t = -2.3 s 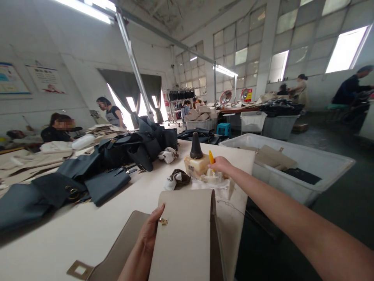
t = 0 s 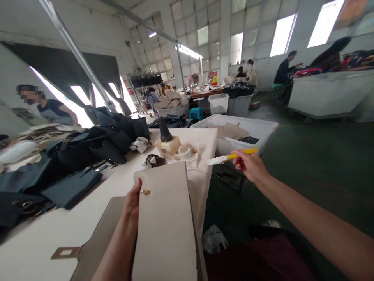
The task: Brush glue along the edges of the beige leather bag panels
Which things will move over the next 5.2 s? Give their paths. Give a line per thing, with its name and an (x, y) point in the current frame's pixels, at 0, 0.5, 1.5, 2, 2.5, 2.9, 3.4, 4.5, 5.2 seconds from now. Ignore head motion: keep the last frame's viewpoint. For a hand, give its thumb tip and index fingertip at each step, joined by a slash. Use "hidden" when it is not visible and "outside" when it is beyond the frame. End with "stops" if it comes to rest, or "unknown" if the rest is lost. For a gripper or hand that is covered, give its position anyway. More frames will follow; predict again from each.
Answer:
beige leather bag: (164, 225) (168, 220) (174, 212) (173, 213) (173, 211) (171, 208) (168, 209) stops
yellow-handled glue brush: (233, 156) (231, 165) (217, 160) (219, 173) (208, 157) (215, 161) (217, 163) (216, 157) (210, 159)
right hand: (234, 152)/(233, 154) (231, 160)/(230, 163) (211, 159)/(212, 164) (212, 173)/(215, 178) (202, 155)/(204, 159) (210, 162)/(208, 164) (213, 165)/(210, 166) (212, 156)/(211, 158) (206, 160)/(205, 163)

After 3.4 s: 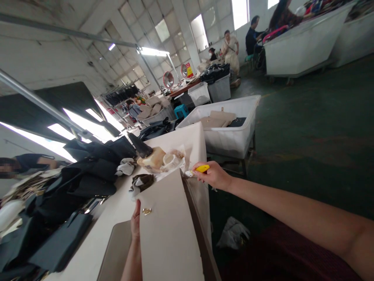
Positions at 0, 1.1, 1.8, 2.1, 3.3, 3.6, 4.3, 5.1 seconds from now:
beige leather bag: (167, 233) (167, 231) (167, 232) (166, 232) (170, 238) (172, 242) (172, 239) (171, 230)
yellow-handled glue brush: (198, 170) (198, 161) (192, 166) (192, 164) (198, 179) (195, 171) (193, 167) (200, 152)
left hand: (145, 206)/(138, 200) (145, 209)/(135, 199) (144, 209)/(136, 197) (146, 210)/(135, 199) (141, 200)/(148, 195) (141, 200)/(155, 194) (142, 201)/(156, 194) (141, 201)/(151, 196)
right hand: (195, 173)/(193, 174) (194, 160)/(194, 164) (189, 168)/(188, 171) (189, 167)/(191, 171) (195, 182)/(200, 190) (193, 172)/(195, 177) (190, 166)/(191, 170) (199, 148)/(199, 153)

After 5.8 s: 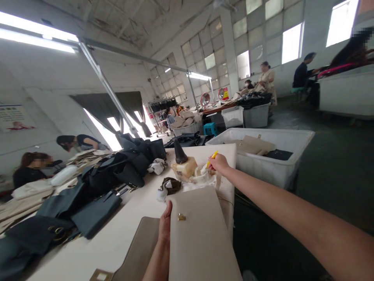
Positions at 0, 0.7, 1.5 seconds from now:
beige leather bag: (196, 238) (195, 270) (193, 278)
yellow-handled glue brush: (210, 162) (254, 198) (253, 215)
right hand: (209, 158)/(208, 162) (253, 192)/(251, 196) (251, 211)/(251, 219)

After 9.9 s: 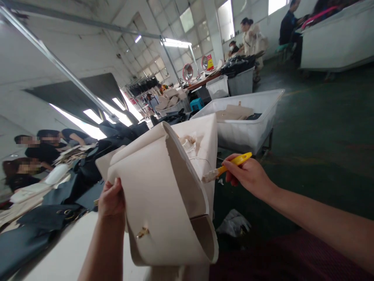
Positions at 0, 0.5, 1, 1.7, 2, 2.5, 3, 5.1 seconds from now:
beige leather bag: (158, 199) (168, 210) (172, 213) (170, 212) (171, 212) (173, 204) (163, 178) hidden
yellow-handled glue brush: (227, 167) (221, 180) (219, 172) (221, 179) (218, 173) (229, 168) (240, 161) (217, 157)
left hand: (121, 179)/(119, 173) (149, 186)/(147, 184) (154, 186)/(153, 183) (155, 186)/(154, 184) (156, 185)/(154, 182) (151, 179)/(151, 174) (134, 147)/(137, 144) unknown
right hand: (223, 161)/(224, 166) (218, 176)/(219, 183) (216, 169)/(216, 174) (219, 178)/(219, 183) (216, 170)/(216, 175) (225, 163)/(226, 168) (239, 156)/(238, 159) (215, 155)/(215, 160)

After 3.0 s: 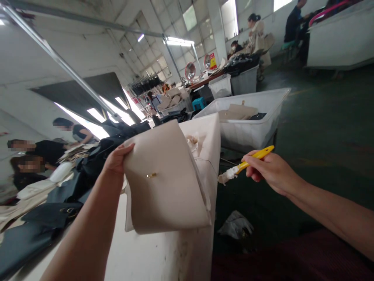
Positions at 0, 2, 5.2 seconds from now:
beige leather bag: (165, 180) hidden (168, 211)
yellow-handled glue brush: (245, 164) (220, 159) (224, 170)
right hand: (243, 158)/(243, 162) (218, 157)/(218, 161) (221, 166)/(221, 171)

